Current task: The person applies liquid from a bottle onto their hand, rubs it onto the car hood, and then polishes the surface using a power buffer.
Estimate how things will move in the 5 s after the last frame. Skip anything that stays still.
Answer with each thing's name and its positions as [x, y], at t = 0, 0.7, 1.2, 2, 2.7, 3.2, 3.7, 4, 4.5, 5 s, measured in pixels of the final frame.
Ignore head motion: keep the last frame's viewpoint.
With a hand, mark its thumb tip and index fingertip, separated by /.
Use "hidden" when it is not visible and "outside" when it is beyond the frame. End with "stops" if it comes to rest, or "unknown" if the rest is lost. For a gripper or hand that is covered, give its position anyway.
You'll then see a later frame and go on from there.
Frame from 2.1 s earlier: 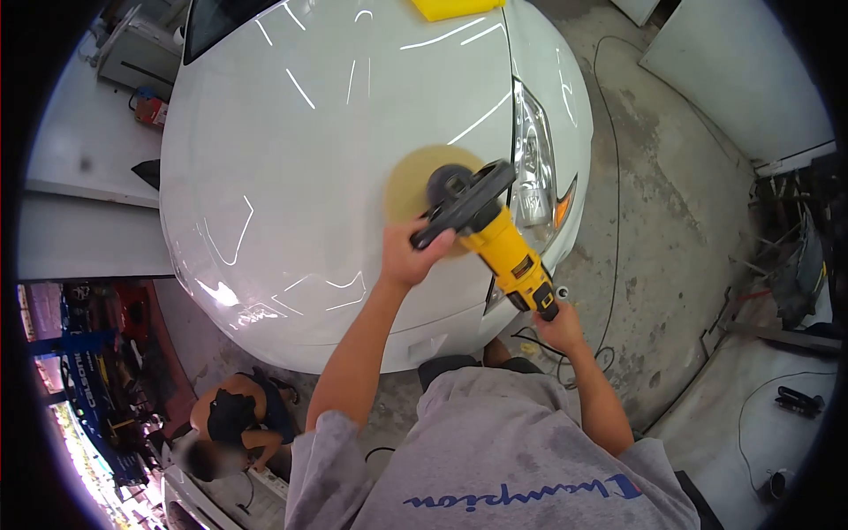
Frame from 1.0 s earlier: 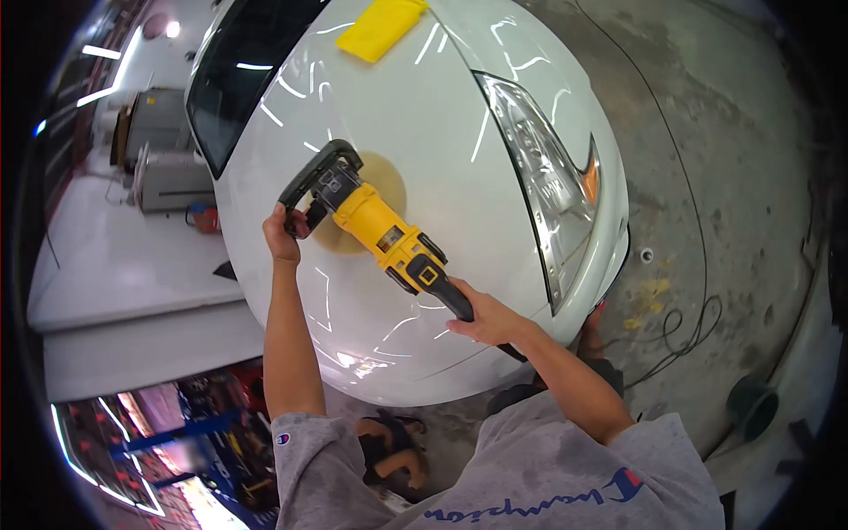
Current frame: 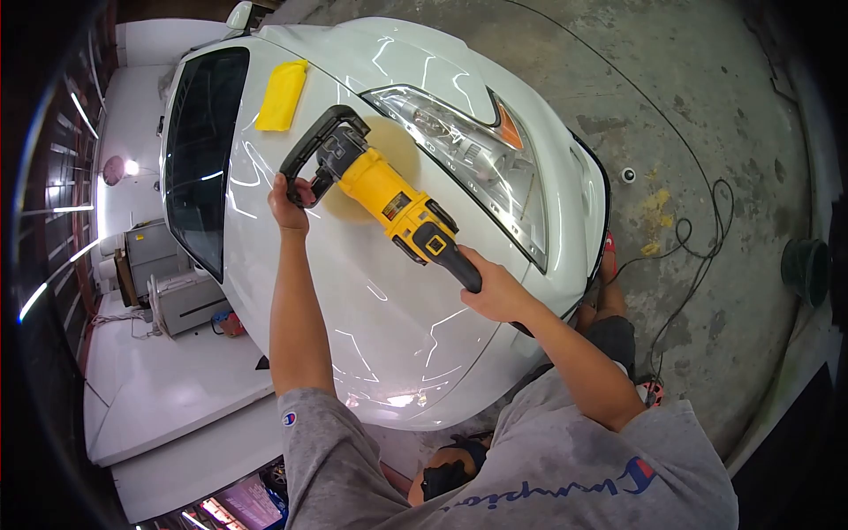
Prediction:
yellow and black power buffer: [380, 189] [373, 196] [370, 211] [407, 220] [393, 280] [395, 309] [440, 267] [451, 311] [420, 262] [449, 282]
left hand: [271, 174]/[305, 183] [278, 187]/[307, 201] [284, 213]/[307, 226] [322, 211]/[341, 217] [324, 278]/[337, 286] [330, 320]/[341, 323] [372, 272]/[379, 274] [395, 338]/[396, 338] [356, 292]/[369, 292] [397, 328]/[398, 334]
right hand: [468, 294]/[459, 250] [465, 288]/[455, 250] [461, 281]/[447, 250] [494, 308]/[488, 271] [480, 350]/[477, 321] [486, 362]/[482, 336] [540, 339]/[534, 321] [558, 357]/[556, 342] [552, 289]/[550, 276] [579, 273]/[577, 261]

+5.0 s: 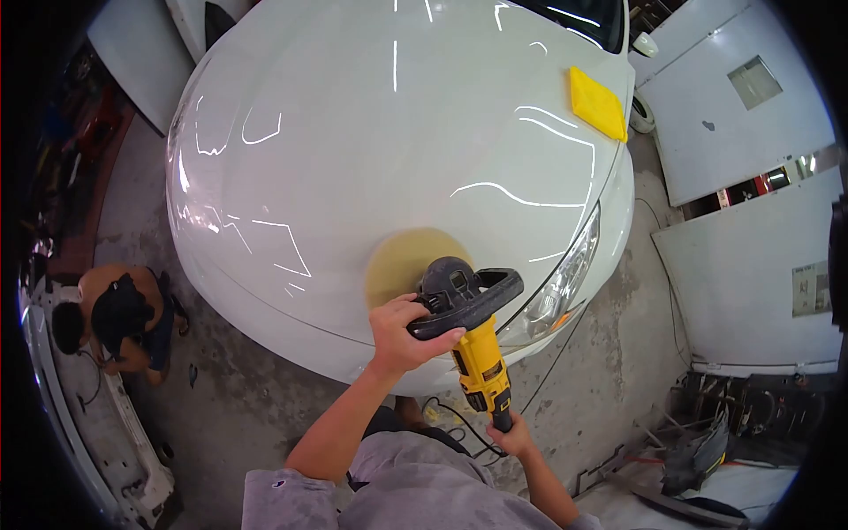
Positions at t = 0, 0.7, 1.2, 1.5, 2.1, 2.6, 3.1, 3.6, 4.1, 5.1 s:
yellow and black power buffer: [469, 334] [563, 246] [461, 316] [429, 333] [435, 357] [553, 257] [560, 258] [464, 340] [454, 338] [466, 253]
left hand: [457, 331]/[432, 320] [561, 216]/[535, 222] [442, 305]/[416, 294] [410, 327]/[386, 312] [409, 362]/[385, 347] [541, 233]/[520, 233] [551, 224]/[529, 224] [439, 339]/[419, 322] [420, 338]/[402, 318] [490, 163]/[455, 172]
right hand: [487, 426]/[495, 421] [583, 359]/[589, 356] [466, 410]/[473, 410] [434, 421]/[438, 414] [455, 434]/[463, 429] [569, 361]/[570, 348] [560, 365]/[560, 353] [460, 425]/[468, 417] [456, 421]/[467, 404] [399, 355]/[403, 347]

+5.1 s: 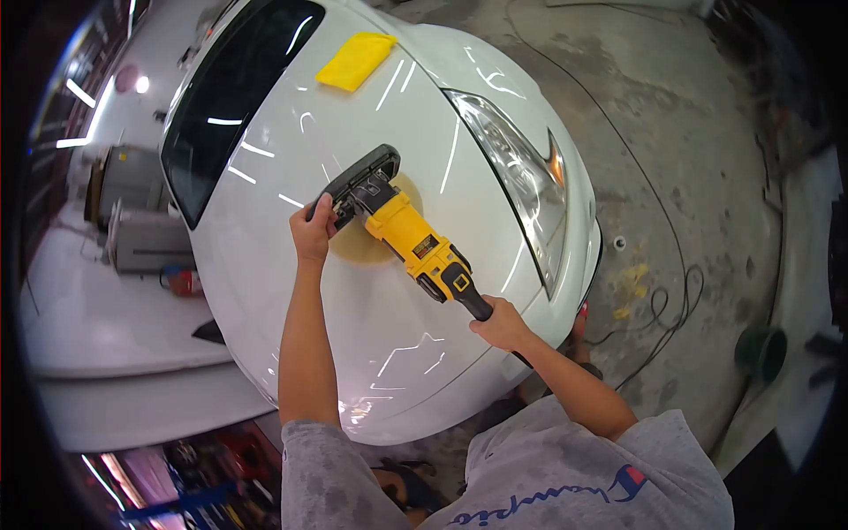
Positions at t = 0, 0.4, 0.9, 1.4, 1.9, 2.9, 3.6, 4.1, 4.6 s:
yellow and black power buffer: [401, 229] [407, 238] [408, 244] [443, 256] [439, 287] [447, 312] [455, 320] [449, 331] [439, 346]
left hand: [326, 193]/[333, 218] [342, 207]/[342, 224] [343, 218]/[342, 236] [381, 243]/[374, 250] [398, 291]/[377, 289] [429, 300]/[400, 291] [454, 319]/[414, 305] [453, 353]/[420, 331] [431, 365]/[412, 344]
right hand: [476, 323]/[478, 315] [465, 338]/[469, 327] [467, 347]/[468, 331] [500, 341]/[500, 326] [496, 365]/[497, 357] [463, 395]/[467, 388] [473, 399]/[475, 393] [482, 404]/[482, 394] [471, 409]/[472, 399]

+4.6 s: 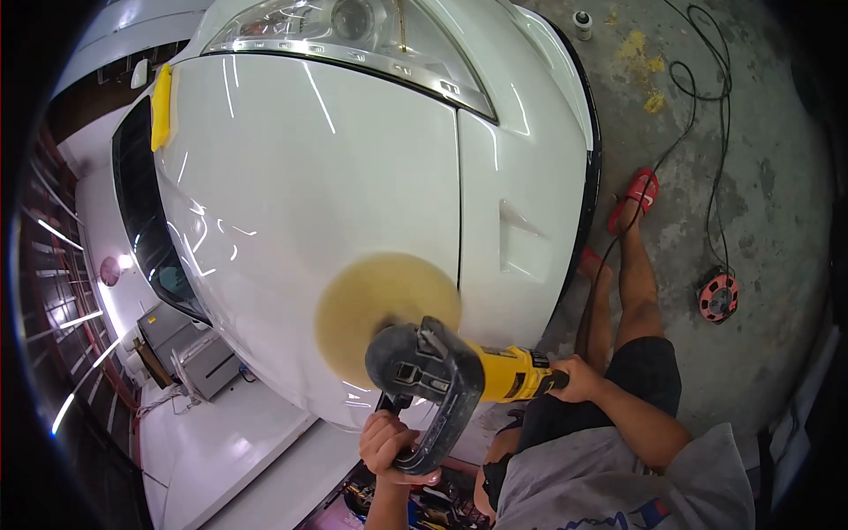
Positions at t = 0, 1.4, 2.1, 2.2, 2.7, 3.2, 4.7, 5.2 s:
yellow and black power buffer: [464, 370] [434, 243] [458, 241] [455, 277] [446, 375] [455, 390] [529, 357] [526, 375]
left hand: [445, 461]/[413, 437] [318, 300]/[279, 219] [389, 278]/[322, 250] [408, 356]/[347, 305] [447, 473]/[410, 437] [449, 478]/[417, 449] [501, 466]/[461, 458] [497, 476]/[465, 469]
right hand: [548, 391]/[545, 375] [501, 375]/[504, 362] [519, 371]/[518, 358] [515, 380]/[513, 368] [515, 414]/[517, 406] [519, 417]/[518, 409] [583, 403]/[584, 392] [602, 405]/[601, 393]

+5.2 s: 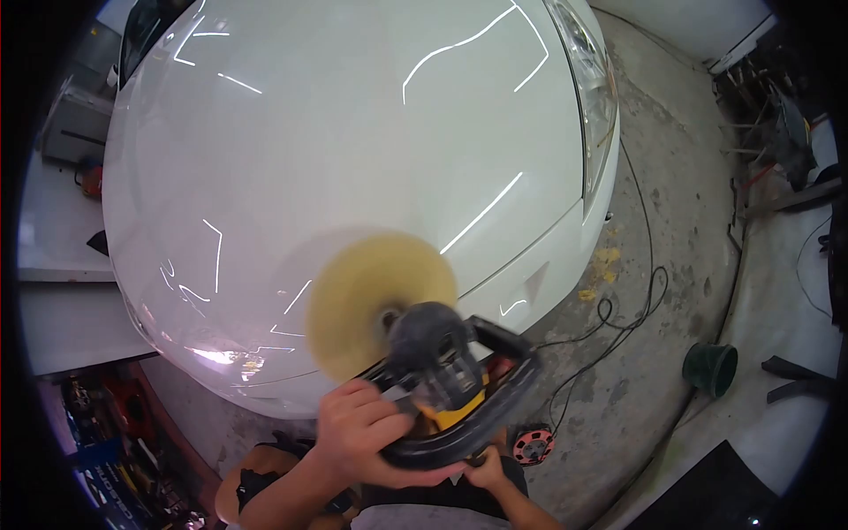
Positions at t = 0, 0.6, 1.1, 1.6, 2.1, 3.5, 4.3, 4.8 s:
yellow and black power buffer: [441, 375] [512, 350] [572, 271] [521, 263] [504, 254] [568, 41] [626, 117] [605, 236]
left hand: [448, 453]/[403, 432] [536, 416]/[475, 408] [587, 300]/[551, 256] [500, 292]/[487, 249] [470, 223]/[442, 221] outside outside/[553, 5] [632, 127]/[577, 138]
right hand: [457, 460]/[459, 449] [509, 454]/[513, 443] [566, 409]/[569, 405] [550, 400]/[551, 394] [551, 397]/[551, 389] [639, 234]/[590, 215] [636, 311]/[596, 294] [545, 418]/[542, 392]

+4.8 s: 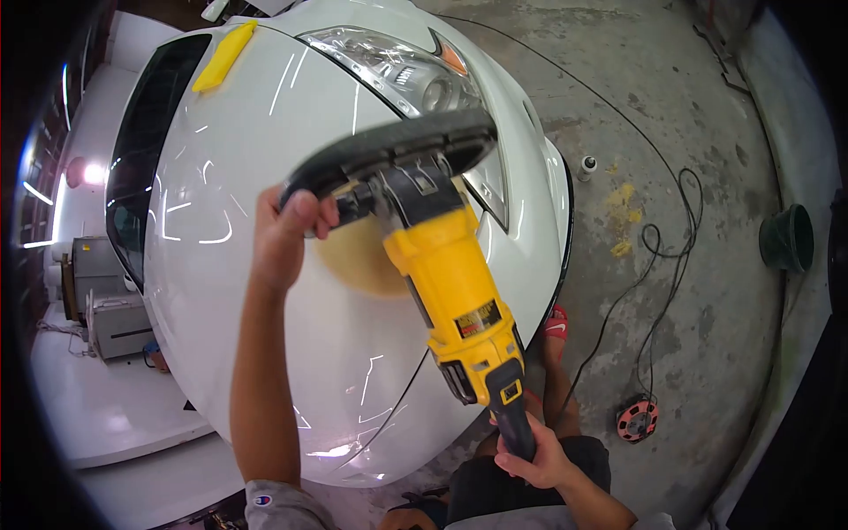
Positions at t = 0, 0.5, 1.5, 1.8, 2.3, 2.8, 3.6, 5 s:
yellow and black power buffer: [440, 272] [339, 319] [273, 175] [279, 160] [278, 67] [303, 48] [402, 154] [363, 63]
left hand: [303, 199]/[327, 218] [185, 343]/[231, 311] [132, 197]/[176, 199] [127, 199]/[173, 202] [154, 78]/[182, 94] [183, 35]/[207, 59] [239, 94]/[269, 135] [232, 7]/[246, 46]
right hand: [498, 459]/[498, 431] [470, 451]/[465, 416] [433, 288]/[424, 258] [448, 235]/[421, 189] [393, 112]/[384, 116] [406, 111]/[395, 119] [543, 330]/[517, 290] [481, 209]/[453, 188]

